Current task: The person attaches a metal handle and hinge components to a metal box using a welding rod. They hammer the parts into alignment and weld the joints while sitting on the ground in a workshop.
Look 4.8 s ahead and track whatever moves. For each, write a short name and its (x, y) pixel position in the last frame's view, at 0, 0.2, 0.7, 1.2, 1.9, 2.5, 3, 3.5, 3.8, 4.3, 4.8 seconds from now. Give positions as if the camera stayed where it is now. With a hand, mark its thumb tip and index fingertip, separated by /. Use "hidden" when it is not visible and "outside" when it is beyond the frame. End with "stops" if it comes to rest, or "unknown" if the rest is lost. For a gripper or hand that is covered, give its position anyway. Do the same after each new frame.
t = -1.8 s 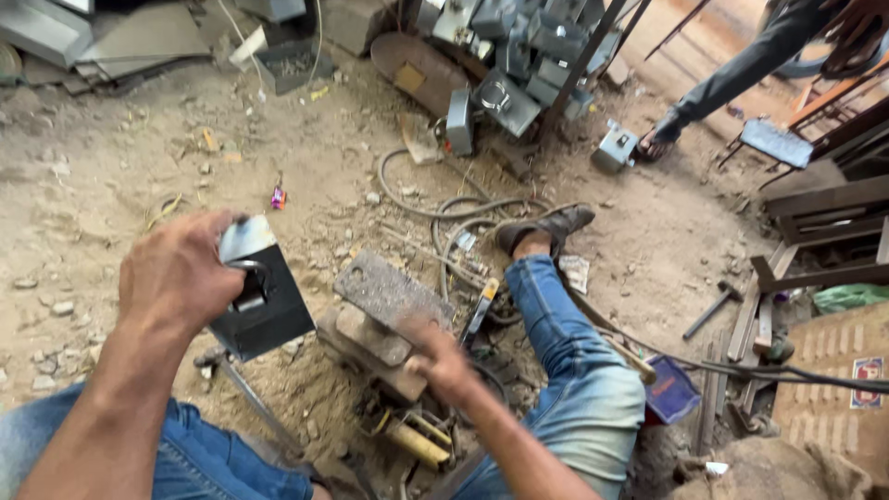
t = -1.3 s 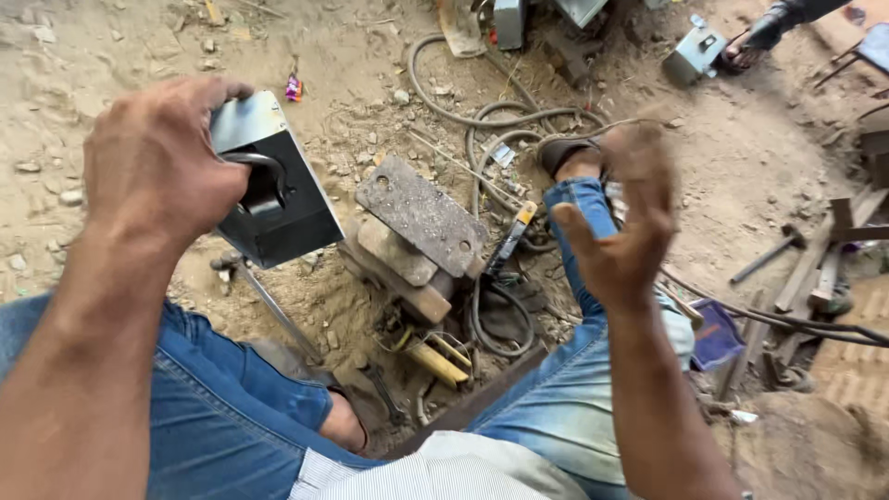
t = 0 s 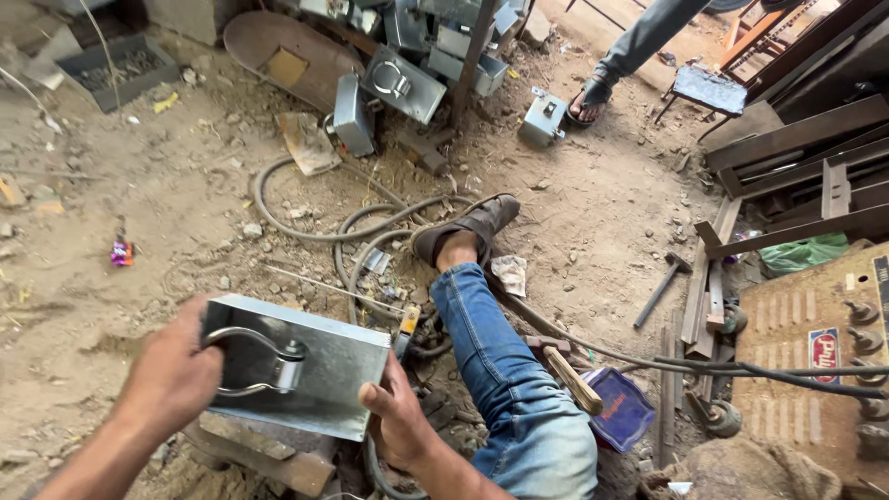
sheet-metal box with ring handle: (296, 365) (305, 367) (305, 378) (321, 367) (308, 403) (320, 436) (320, 425) (301, 411) (257, 409) (11, 414) outside
left hand: (203, 352)/(224, 301) (223, 354)/(234, 319) (224, 373)/(220, 313) (239, 350)/(236, 320) (227, 406)/(243, 344) (280, 458)/(211, 327) (246, 413)/(247, 356) (203, 399)/(217, 339) (147, 384)/(167, 318) outside outside
right hand: (365, 392)/(351, 342) (367, 385)/(359, 342) (373, 392)/(360, 349) (390, 376)/(374, 337) (350, 423)/(362, 369) (413, 457)/(387, 399) (401, 445)/(368, 396) (379, 439)/(351, 394) (339, 431)/(323, 420) (366, 405)/(345, 406) (354, 409)/(333, 410)

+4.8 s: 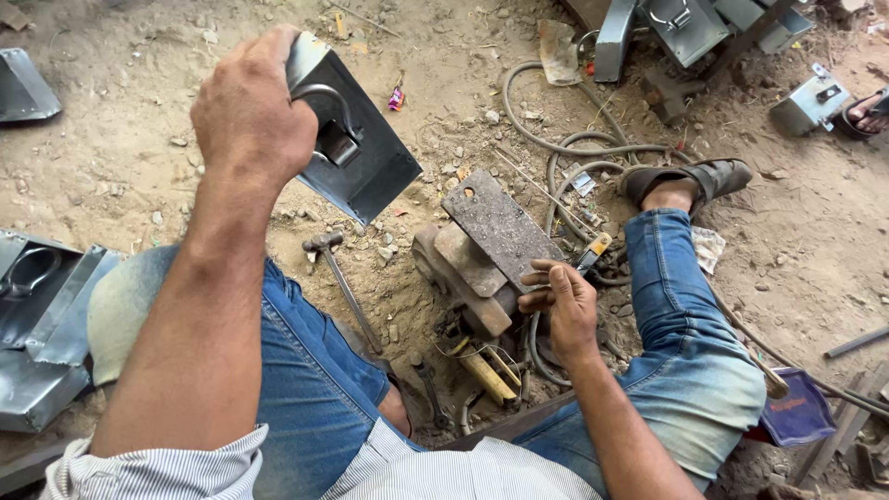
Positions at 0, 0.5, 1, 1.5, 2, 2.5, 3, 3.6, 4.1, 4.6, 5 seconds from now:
sheet-metal box with ring handle: (347, 136) (379, 152) (379, 150) (388, 148) (423, 152) (482, 186) (502, 221) (484, 222) (410, 254) (381, 170) (386, 163)
left hand: (289, 109)/(296, 40) (308, 105)/(333, 68) (332, 117)/(349, 56) (338, 114)/(361, 60) (426, 125)/(431, 86) (591, 205)/(611, 177) (735, 247)/(755, 229) (754, 218)/(770, 207) (652, 213)/(665, 202) (365, 139)/(377, 119) (323, 123)/(356, 66)
right hand: (558, 268)/(534, 265) (555, 270)/(533, 269) (549, 275)/(528, 272) (536, 278)/(522, 275) (855, 397)/(802, 358) outside/(762, 499) (622, 438)/(659, 413) (681, 175)/(705, 161) (703, 286)/(715, 278) (792, 302)/(786, 287) (446, 338)/(442, 322)

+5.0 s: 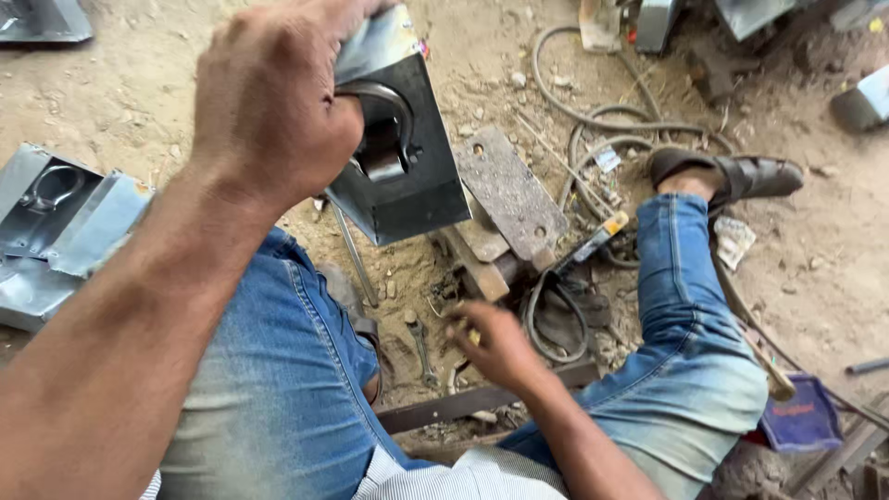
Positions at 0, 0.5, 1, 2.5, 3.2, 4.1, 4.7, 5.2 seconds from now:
sheet-metal box with ring handle: (396, 132) (350, 130) (351, 183) (492, 225) (503, 216) stops
small steel wrench: (422, 350) (422, 350) (425, 366) (616, 313) (590, 292) (560, 216) (541, 246) (527, 249)
left hand: (326, 74)/(371, 7) (293, 71)/(304, 19) (312, 119)/(341, 61) (478, 175)/(491, 135) (479, 159)/(504, 119) (483, 147)/(497, 139) (482, 143)/(499, 137) (470, 152)/(496, 132)
right hand: (444, 331)/(442, 313) (431, 371)/(436, 360) (429, 372)/(441, 351) (572, 289)/(582, 279) (567, 285)/(576, 278) (549, 212)/(549, 203) (538, 239)/(537, 235) (520, 278)/(524, 263)

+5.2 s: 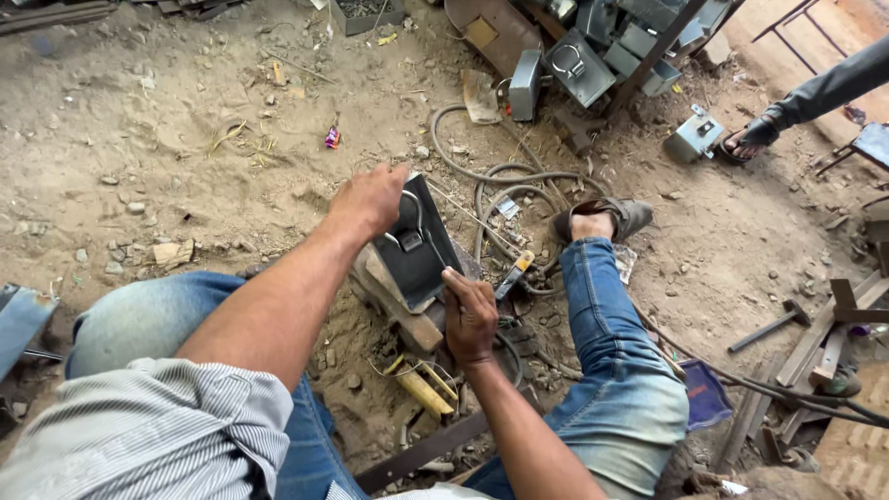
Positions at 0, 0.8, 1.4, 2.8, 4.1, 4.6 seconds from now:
sheet-metal box with ring handle: (417, 243) (416, 246) (418, 250) (489, 250) (467, 257) (428, 202)
small steel wrench: (444, 267) (458, 250) (456, 274) (483, 273) hidden hidden
left hand: (383, 198)/(400, 181) (391, 193)/(404, 188) (394, 195)/(408, 186) (489, 313)/(485, 273) (487, 339)/(449, 316) (408, 154)/(402, 206)
right hand: (444, 291)/(445, 278) (454, 255)/(454, 248) (462, 290)/(467, 275) (494, 285)/(479, 287) (507, 270)/(470, 280) (381, 428)/(382, 417)

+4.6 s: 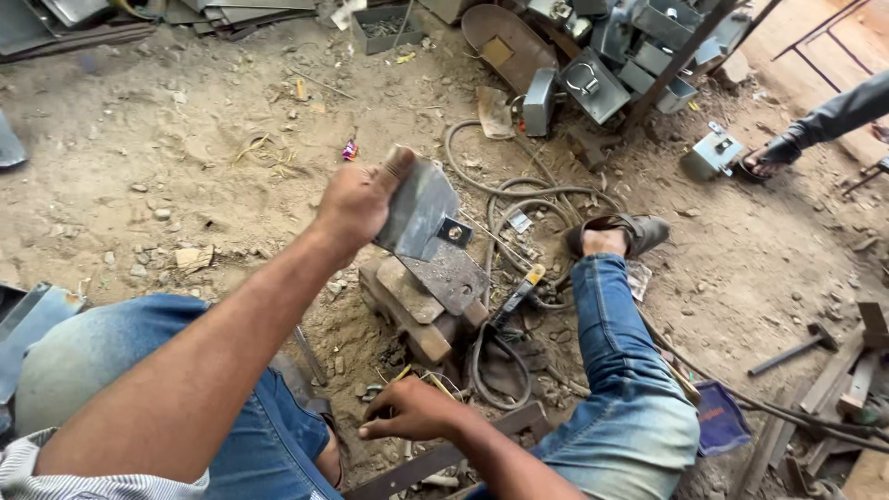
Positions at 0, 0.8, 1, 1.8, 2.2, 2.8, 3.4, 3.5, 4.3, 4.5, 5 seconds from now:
sheet-metal box with ring handle: (417, 211) (425, 228) (410, 226) (406, 225) (410, 219) (398, 208) (392, 208) (390, 207) (397, 207) (402, 213) (419, 222)
yellow and black electrode holder with welding rod: (518, 294) (518, 294) (524, 293) (528, 288) (566, 268) (590, 384) (526, 437) (522, 435) (562, 429) (597, 332) (538, 302)
left hand: (396, 163)/(391, 215) (379, 176)/(392, 212) (360, 179)/(373, 205) (363, 171)/(361, 199) (372, 171)/(373, 204) (361, 158)/(374, 208) (346, 160)/(365, 210) (347, 160)/(367, 210) (353, 161)/(372, 212) (368, 161)/(376, 211) (422, 185)/(407, 229)
right hand: (371, 436)/(374, 425) (547, 278)/(539, 281) (538, 288)/(539, 294) (522, 289)/(519, 291) (593, 279)/(574, 269) (551, 383)/(590, 368) (491, 446)/(534, 406) (491, 447)/(533, 405) (521, 424)/(557, 398) (560, 336)/(601, 310) (544, 284)/(534, 290)

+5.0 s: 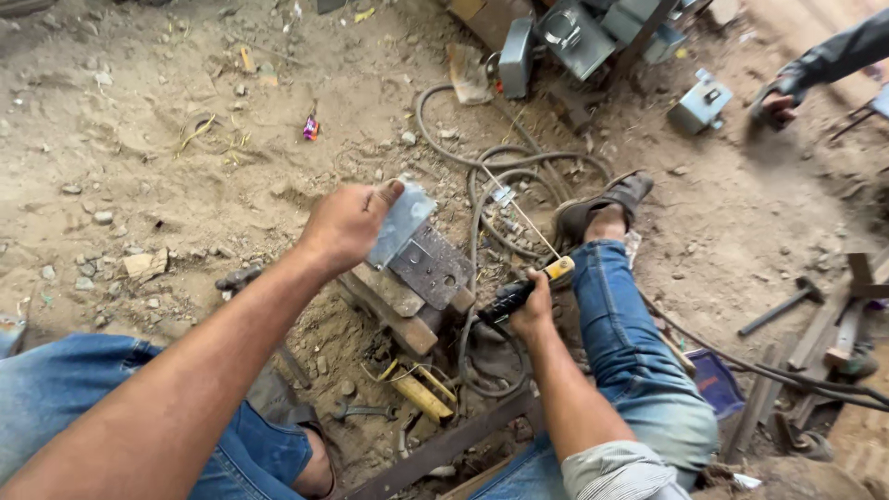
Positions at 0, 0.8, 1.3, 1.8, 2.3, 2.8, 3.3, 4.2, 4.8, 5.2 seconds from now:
sheet-metal box with ring handle: (397, 225) (429, 236) (415, 235) (348, 165) (251, 160) (303, 142) (375, 224) (390, 236) stops
metal-handled hammer: (282, 350) (282, 350) (282, 350) (282, 350) (303, 329) (323, 310) (503, 299) (465, 265) (473, 233) (467, 263)
left hand: (398, 184)/(385, 233) (429, 214)/(407, 240) (417, 214)/(390, 244) (331, 148)/(322, 191) (220, 125)/(233, 164) (269, 101)/(271, 156) (387, 171)/(376, 206) (405, 193)/(394, 221) stops
right hand: (534, 268)/(523, 275) (535, 230)/(567, 205) (372, 383)/(380, 376) (309, 351)/(313, 341) (250, 312)/(254, 304) (323, 324)/(327, 323) (520, 316)/(494, 314) (483, 280)/(474, 303) (476, 246)/(475, 274) (480, 288)/(478, 314)

